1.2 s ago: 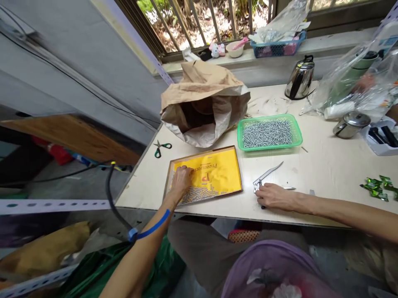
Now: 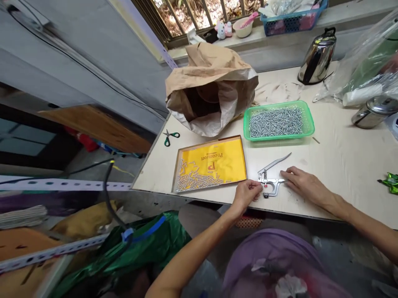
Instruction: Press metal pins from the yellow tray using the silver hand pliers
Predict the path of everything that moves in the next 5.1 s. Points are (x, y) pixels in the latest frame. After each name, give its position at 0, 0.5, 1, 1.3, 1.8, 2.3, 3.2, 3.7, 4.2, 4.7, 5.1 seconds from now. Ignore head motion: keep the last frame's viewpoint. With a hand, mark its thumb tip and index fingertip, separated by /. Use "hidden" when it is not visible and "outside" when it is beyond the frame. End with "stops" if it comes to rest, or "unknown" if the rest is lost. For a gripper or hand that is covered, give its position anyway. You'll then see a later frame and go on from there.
silver hand pliers: (271, 178) (272, 179) (273, 178) (273, 178) (274, 179) (274, 179) (276, 179) (287, 178) (286, 178) (274, 181) (269, 174)
left hand: (262, 187)/(262, 188) (270, 187)/(264, 192) (266, 190)/(264, 194) (263, 190)/(262, 193) (271, 192)/(263, 194) (267, 191)/(264, 194) (266, 189)/(262, 194) (283, 183)/(282, 167) (282, 181)/(280, 180) (303, 206)/(300, 188) (309, 212)/(299, 190)
right hand: (286, 178)/(281, 176) (292, 180)/(286, 185) (290, 180)/(286, 185) (290, 180)/(285, 184) (290, 180)/(285, 185) (288, 181)/(286, 184) (285, 182)/(283, 169) (288, 185)/(285, 168) (286, 178)/(288, 180) (287, 164)/(284, 163) (264, 188)/(266, 195)

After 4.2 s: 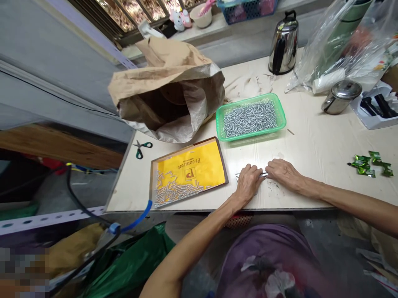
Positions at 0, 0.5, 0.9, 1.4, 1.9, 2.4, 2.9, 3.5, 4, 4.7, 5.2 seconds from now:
silver hand pliers: (261, 175) (248, 182) (242, 175) (207, 194) (207, 194) (239, 188) (239, 183) (243, 182) (244, 180) (244, 181) (252, 181)
small metal pin: hidden hidden hidden hidden hidden (211, 177) (244, 184) (244, 187) (243, 187) (244, 188) hidden
left hand: (262, 176)/(261, 175) (284, 198)/(280, 180) (290, 202)/(280, 182) (227, 181)/(233, 179) (189, 178)/(191, 181) (208, 179)/(211, 182) (244, 185)/(244, 190) (245, 188)/(240, 194) (246, 188)/(240, 194) (245, 188)/(241, 194) (258, 185)/(256, 172)
right hand: (266, 173)/(268, 174) (265, 158)/(262, 158) (244, 187)/(247, 193) (223, 124)/(226, 122) unknown

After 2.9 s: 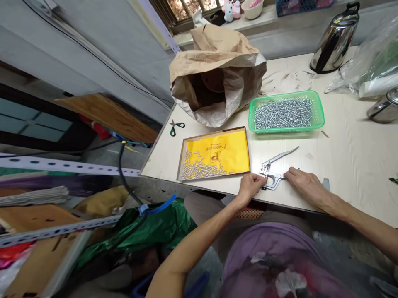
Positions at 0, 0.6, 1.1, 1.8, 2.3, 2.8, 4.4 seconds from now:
silver hand pliers: (274, 171) (280, 170) (280, 169) (278, 171) (288, 172) (292, 170) (254, 172)
left hand: (266, 179)/(265, 183) (267, 182)/(261, 186) (268, 182)/(261, 186) (266, 181)/(262, 187) (279, 182)/(281, 168) (285, 180)/(286, 171) (274, 183)/(279, 183)
right hand: (294, 178)/(288, 183) (296, 180)/(287, 184) (290, 179)/(286, 181) (286, 178)/(285, 161) (286, 177)/(287, 166) (291, 178)/(293, 175) (257, 158)/(253, 161)

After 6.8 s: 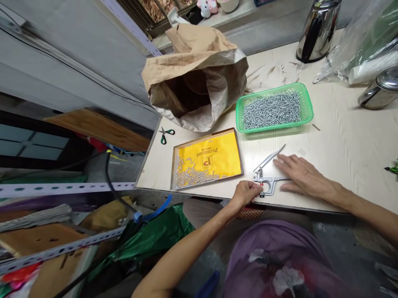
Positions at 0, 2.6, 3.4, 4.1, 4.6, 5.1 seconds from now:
silver hand pliers: (268, 175) (260, 166) (265, 168) (266, 173) stops
small metal pin: hidden hidden hidden (237, 177) (261, 183) (260, 182)
right hand: (279, 182)/(274, 165) (244, 176)/(247, 167) (253, 173)/(254, 177) (277, 177)/(275, 178) (285, 176)/(278, 179) (285, 176)/(278, 180)

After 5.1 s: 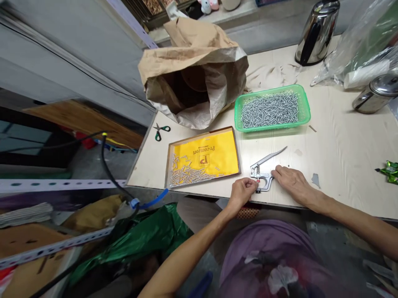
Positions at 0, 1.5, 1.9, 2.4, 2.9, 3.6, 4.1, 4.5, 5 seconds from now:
silver hand pliers: (264, 172) (266, 175) (267, 178) (267, 180) (268, 182) (279, 182) (269, 171) (267, 167) (261, 167)
small metal pin: (257, 182) (259, 187) (261, 191) (261, 193) (261, 192) hidden hidden hidden hidden
left hand: (257, 184)/(256, 187) (260, 189)/(258, 192) (261, 193)/(259, 196) (261, 195)/(259, 200) (261, 189)/(259, 194) (279, 186)/(278, 184) (284, 186)/(287, 175) (297, 204)/(296, 192) (218, 169)/(220, 173)
right hand: (282, 176)/(275, 179) (280, 151)/(277, 157) (276, 160)/(273, 158) (282, 187)/(273, 159) (283, 184)/(281, 170) (284, 184)/(286, 187) (289, 158)/(287, 159) (259, 176)/(261, 180) (255, 178)/(253, 185)

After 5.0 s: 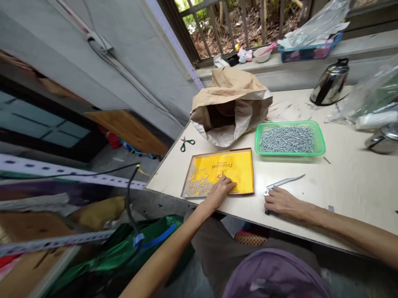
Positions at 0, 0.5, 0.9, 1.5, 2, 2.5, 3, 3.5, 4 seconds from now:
silver hand pliers: (276, 190) (276, 198) (277, 198) (276, 197) (276, 197) (275, 199) (276, 200) (289, 196) (289, 203)
small metal pin: hidden (251, 191) (266, 204) (269, 208) (270, 208) (269, 210) (269, 211) hidden hidden
left hand: (233, 185)/(234, 189) (248, 193)/(249, 193) (268, 203)/(263, 210) (270, 208)/(266, 214) (275, 211)/(263, 215) (274, 211)/(264, 216) (268, 212)/(265, 218) (287, 205)/(291, 187) (288, 206)/(290, 201)
right hand: (269, 199)/(267, 206) (281, 154)/(272, 154) (288, 207)/(286, 206) (295, 203)/(295, 208) (294, 204)/(291, 204) (292, 208)/(284, 179) (294, 206)/(291, 191) (297, 208)/(292, 189) (296, 203)/(296, 203)

